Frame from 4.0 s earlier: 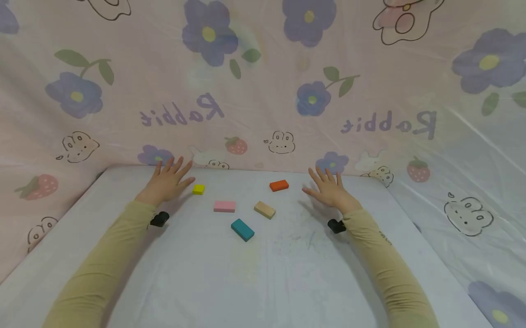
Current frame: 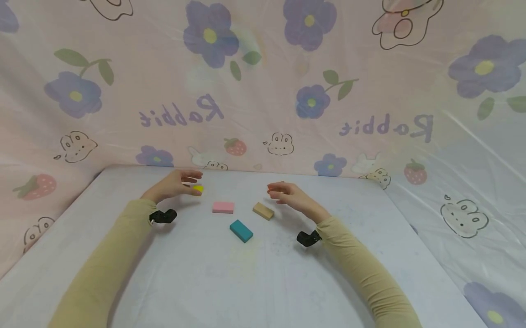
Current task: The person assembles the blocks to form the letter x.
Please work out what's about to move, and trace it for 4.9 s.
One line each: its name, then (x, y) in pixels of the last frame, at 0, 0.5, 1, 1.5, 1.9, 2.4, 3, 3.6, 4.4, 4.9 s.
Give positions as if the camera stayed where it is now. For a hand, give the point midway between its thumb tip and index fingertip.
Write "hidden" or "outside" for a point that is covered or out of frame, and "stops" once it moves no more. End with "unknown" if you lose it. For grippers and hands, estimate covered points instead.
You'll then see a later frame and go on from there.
small yellow square block: (198, 189) (198, 189) (198, 189) (198, 189) (199, 190) (199, 191) (199, 191) (199, 191) (210, 188) (219, 188)
left hand: (202, 185) (203, 188) (201, 189) (200, 190) (201, 190) (201, 191) (201, 191) (201, 191) (212, 188) (223, 189)
right hand: (271, 191) (269, 195) (267, 201) (265, 210) (264, 211) (265, 211) (263, 212) (264, 212) (268, 209) (273, 208)

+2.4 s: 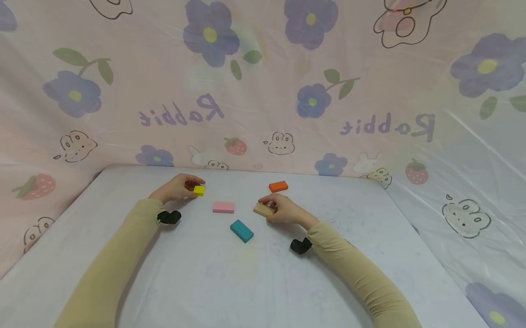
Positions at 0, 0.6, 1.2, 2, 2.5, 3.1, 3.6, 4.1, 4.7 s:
small yellow square block: (199, 190) (199, 191) (199, 191) (210, 187) (220, 188) (234, 195) (244, 200) (255, 206) (264, 210)
natural wood rectangular block: (264, 210) (263, 211) (263, 211) (267, 209) (273, 208) (283, 209) (290, 215) (292, 219) (294, 222)
left hand: (202, 191) (201, 191) (201, 191) (212, 188) (224, 189) (237, 197) (247, 201) (259, 207) (269, 211)
right hand: (265, 211) (264, 212) (264, 212) (268, 209) (273, 208) (283, 209) (291, 216) (293, 220) (294, 223)

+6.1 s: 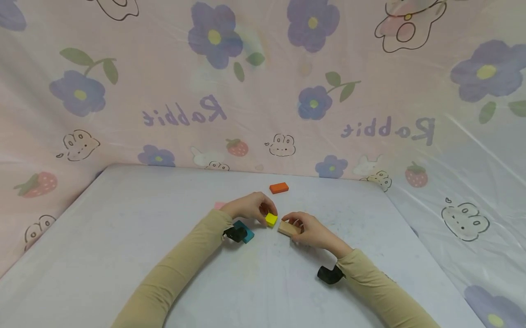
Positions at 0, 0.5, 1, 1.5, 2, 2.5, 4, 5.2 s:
left hand: (274, 222) (274, 223) (275, 223) (274, 221) (272, 219) (271, 219) (259, 205) (242, 212)

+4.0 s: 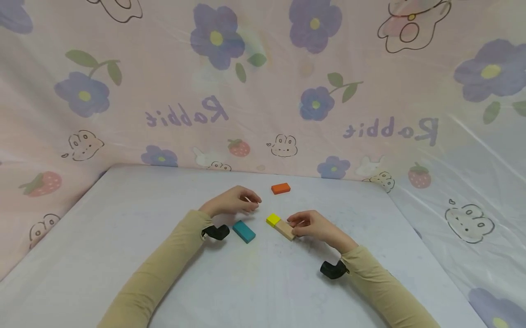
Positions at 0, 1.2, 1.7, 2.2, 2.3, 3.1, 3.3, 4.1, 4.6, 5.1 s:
left hand: (260, 206) (244, 212) (244, 224) (248, 229) (249, 230) (248, 234) (249, 235) (249, 237) (251, 232) (256, 230)

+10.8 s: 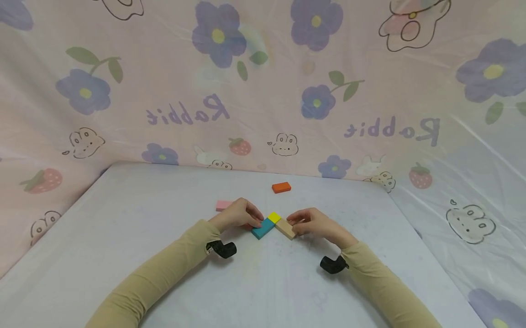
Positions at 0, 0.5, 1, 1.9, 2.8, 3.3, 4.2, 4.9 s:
right hand: (293, 225) (295, 208) (295, 188) (289, 175) (285, 182) (284, 184) stops

